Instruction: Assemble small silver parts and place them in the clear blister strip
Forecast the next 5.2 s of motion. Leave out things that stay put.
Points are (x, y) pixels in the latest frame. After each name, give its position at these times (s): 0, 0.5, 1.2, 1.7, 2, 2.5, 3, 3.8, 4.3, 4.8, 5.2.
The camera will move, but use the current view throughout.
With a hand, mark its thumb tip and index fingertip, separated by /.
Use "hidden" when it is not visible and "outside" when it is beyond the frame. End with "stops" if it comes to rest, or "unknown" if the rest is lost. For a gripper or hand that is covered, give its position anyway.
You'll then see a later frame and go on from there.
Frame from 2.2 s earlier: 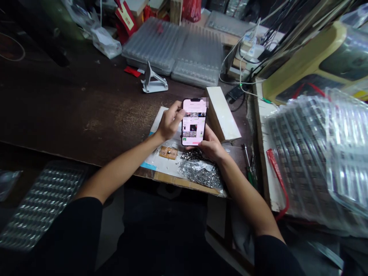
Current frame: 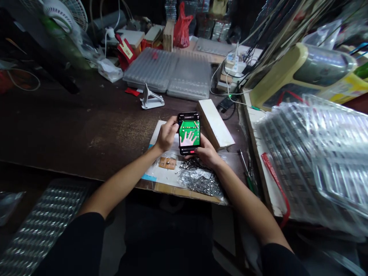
black smartphone: (189, 133) (191, 134) (188, 136) (181, 139) (183, 137) (183, 137) (186, 135) stops
left hand: (179, 123)/(185, 122) (179, 125)/(187, 120) (175, 120)/(182, 123) (184, 123)/(177, 121) (180, 123)/(178, 117) (185, 129)/(180, 116) (177, 122)/(181, 112) (178, 125)/(197, 131) (179, 126)/(195, 128) (178, 128)/(190, 128) (177, 129)/(191, 125)
right hand: (192, 152)/(188, 131) (196, 151)/(190, 131) (192, 151)/(187, 131) (183, 154)/(181, 138) (187, 153)/(184, 136) (186, 156)/(183, 134) (186, 152)/(187, 131) (192, 154)/(187, 130) (192, 154)/(184, 131) (192, 153)/(184, 128) (195, 152)/(185, 132)

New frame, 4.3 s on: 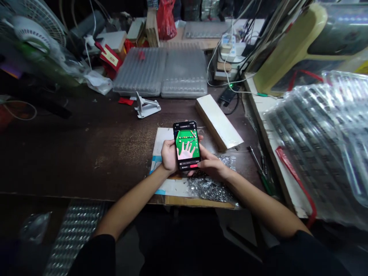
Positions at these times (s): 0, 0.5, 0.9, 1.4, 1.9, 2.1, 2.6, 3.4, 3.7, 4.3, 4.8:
black smartphone: (187, 146) (188, 146) (189, 146) (186, 146) (148, 159) (132, 154) (132, 154) (196, 140) (192, 142) stops
left hand: (177, 138)/(196, 135) (177, 139)/(191, 135) (177, 141)/(191, 131) (178, 138)/(193, 132) (137, 146)/(154, 143) (123, 147)/(133, 144) (124, 149)/(124, 144) (184, 138)/(182, 126) (182, 139)/(174, 121) (181, 140)/(176, 121) (180, 141)/(178, 122)
right hand: (197, 167)/(185, 139) (196, 166)/(184, 137) (199, 165)/(186, 142) (193, 158)/(182, 144) (196, 150)/(192, 152) (193, 154)/(189, 156) (191, 156)/(189, 157) (206, 142)/(193, 138) (199, 145)/(190, 139) stops

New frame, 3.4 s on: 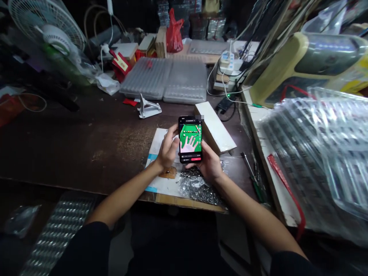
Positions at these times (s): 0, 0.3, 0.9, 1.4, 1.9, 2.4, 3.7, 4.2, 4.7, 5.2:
left hand: (179, 136)/(179, 126) (178, 137)/(172, 121) (177, 137)/(174, 120) (175, 138)/(175, 122) (175, 139)/(176, 121) (169, 136)/(174, 121) (173, 132)/(173, 142) (167, 130)/(170, 146) (166, 131)/(171, 141) (167, 131)/(172, 142)
right hand: (199, 141)/(189, 137) (193, 143)/(185, 139) stops

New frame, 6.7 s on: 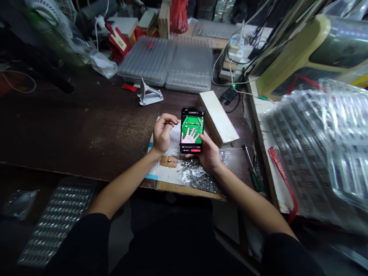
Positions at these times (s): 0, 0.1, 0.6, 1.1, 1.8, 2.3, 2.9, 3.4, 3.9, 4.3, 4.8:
left hand: (174, 123)/(176, 123) (173, 122)/(176, 122) (175, 122)/(177, 122) (176, 121)/(178, 119) (178, 121)/(179, 115) (179, 122)/(179, 111) (187, 130)/(189, 114) (182, 132)/(186, 111) (183, 131)/(187, 113) (186, 137)/(190, 113) (184, 139)/(187, 112)
right hand: (198, 133)/(191, 124) (198, 133)/(191, 124) (198, 133)/(191, 124) (197, 135)/(192, 122) (197, 138)/(192, 123) stops

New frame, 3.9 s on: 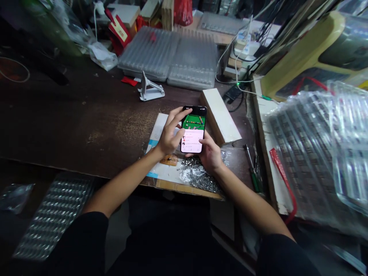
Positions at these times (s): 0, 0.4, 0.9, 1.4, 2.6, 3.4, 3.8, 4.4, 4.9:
left hand: (185, 129)/(190, 110) (188, 135)/(193, 111) (186, 137)/(190, 109) (187, 136)/(190, 109) (188, 142)/(190, 108) (186, 138)/(185, 106) (186, 137)/(186, 106) (188, 133)/(194, 114) (187, 131)/(195, 116)

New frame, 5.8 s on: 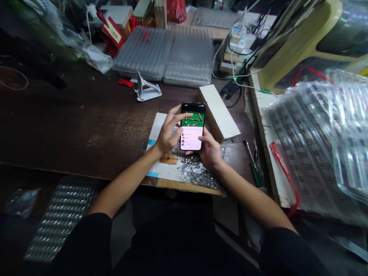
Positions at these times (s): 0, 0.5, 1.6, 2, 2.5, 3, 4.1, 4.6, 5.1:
right hand: (197, 137)/(191, 119) (197, 137)/(191, 119) (197, 137)/(191, 120) (197, 137)/(191, 121) (198, 139)/(193, 128) (199, 140)/(194, 128) (200, 140)/(194, 129) (198, 136)/(192, 123) (197, 137)/(191, 122)

